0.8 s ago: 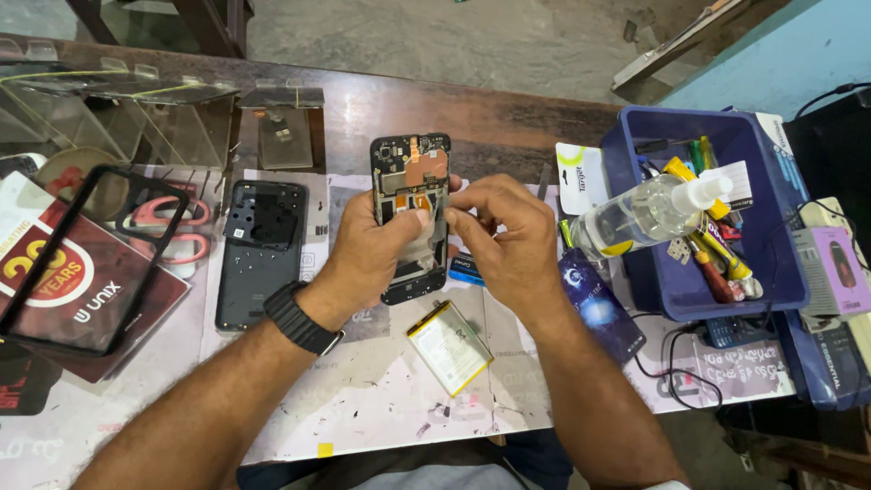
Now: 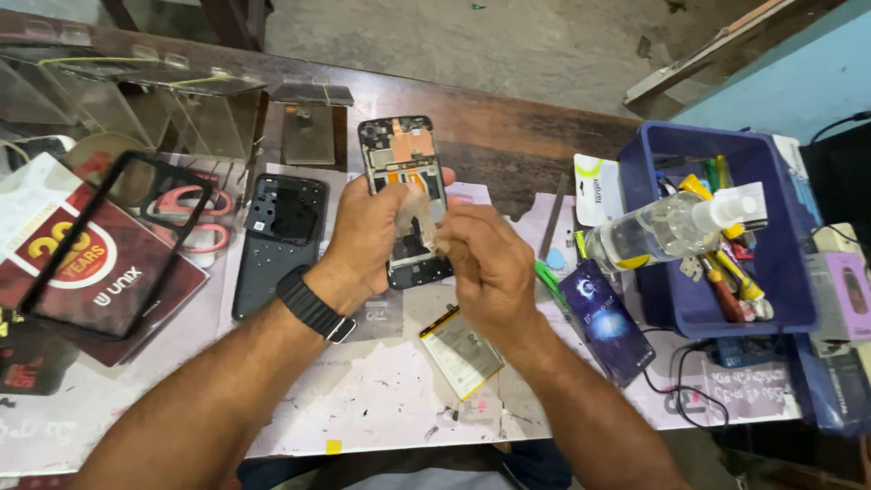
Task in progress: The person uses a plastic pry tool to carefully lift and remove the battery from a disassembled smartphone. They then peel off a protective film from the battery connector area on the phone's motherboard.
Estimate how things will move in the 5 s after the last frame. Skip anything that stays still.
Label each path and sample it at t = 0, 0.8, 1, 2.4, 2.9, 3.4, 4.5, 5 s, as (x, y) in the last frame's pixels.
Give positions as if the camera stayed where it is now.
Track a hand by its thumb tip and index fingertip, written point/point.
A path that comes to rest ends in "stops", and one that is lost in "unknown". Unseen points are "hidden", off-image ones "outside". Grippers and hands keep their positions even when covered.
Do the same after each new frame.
disassembled smartphone: (406, 201) (420, 200) (429, 204) (423, 214) (431, 201) (419, 197) (443, 207) (439, 205)
clear plastic protective film: (419, 218) (447, 219) (450, 219) (439, 238) (455, 221) (444, 232) stops
left hand: (410, 189)/(438, 170) (431, 203)/(445, 174) (438, 209)/(457, 186) (416, 186)/(459, 186) (428, 233)/(456, 177) (436, 211)/(449, 171) (431, 211)/(472, 208) (439, 210)/(472, 207)
right hand: (448, 233)/(446, 230) (421, 257)/(421, 255) (427, 247)/(427, 260) (421, 272)/(435, 291) (450, 246)/(449, 254) (411, 274)/(427, 274) (423, 265)/(429, 284) (423, 264)/(429, 284)

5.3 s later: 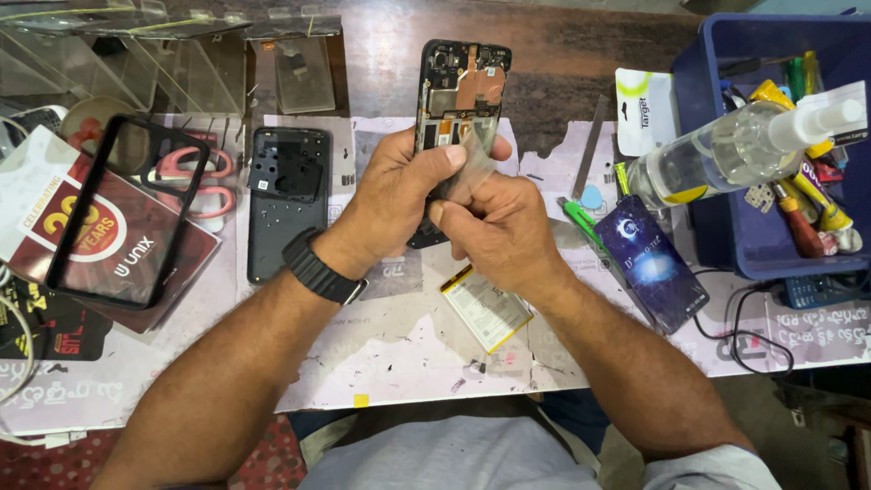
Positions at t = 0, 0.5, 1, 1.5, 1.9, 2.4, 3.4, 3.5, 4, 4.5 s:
clear plastic protective film: (470, 171) (471, 172) (473, 169) (474, 171) (467, 169) (474, 148) (468, 162) (467, 162) (472, 155) (469, 162)
left hand: (451, 150)/(493, 149) (449, 150)/(490, 144) (449, 148)/(489, 143) (448, 150)/(488, 145) (452, 155)/(488, 128) (460, 152)/(493, 126) (451, 137)/(492, 136) (452, 135)/(493, 137) (447, 130)/(487, 125) (441, 132)/(482, 122)
right hand: (441, 210)/(448, 231) (444, 210)/(454, 230) (446, 211)/(457, 230) (455, 210)/(466, 226) (439, 214)/(460, 218) (445, 192)/(473, 171) (456, 174)/(454, 197) (457, 175)/(454, 195) (458, 174)/(456, 194) (459, 181)/(459, 202)

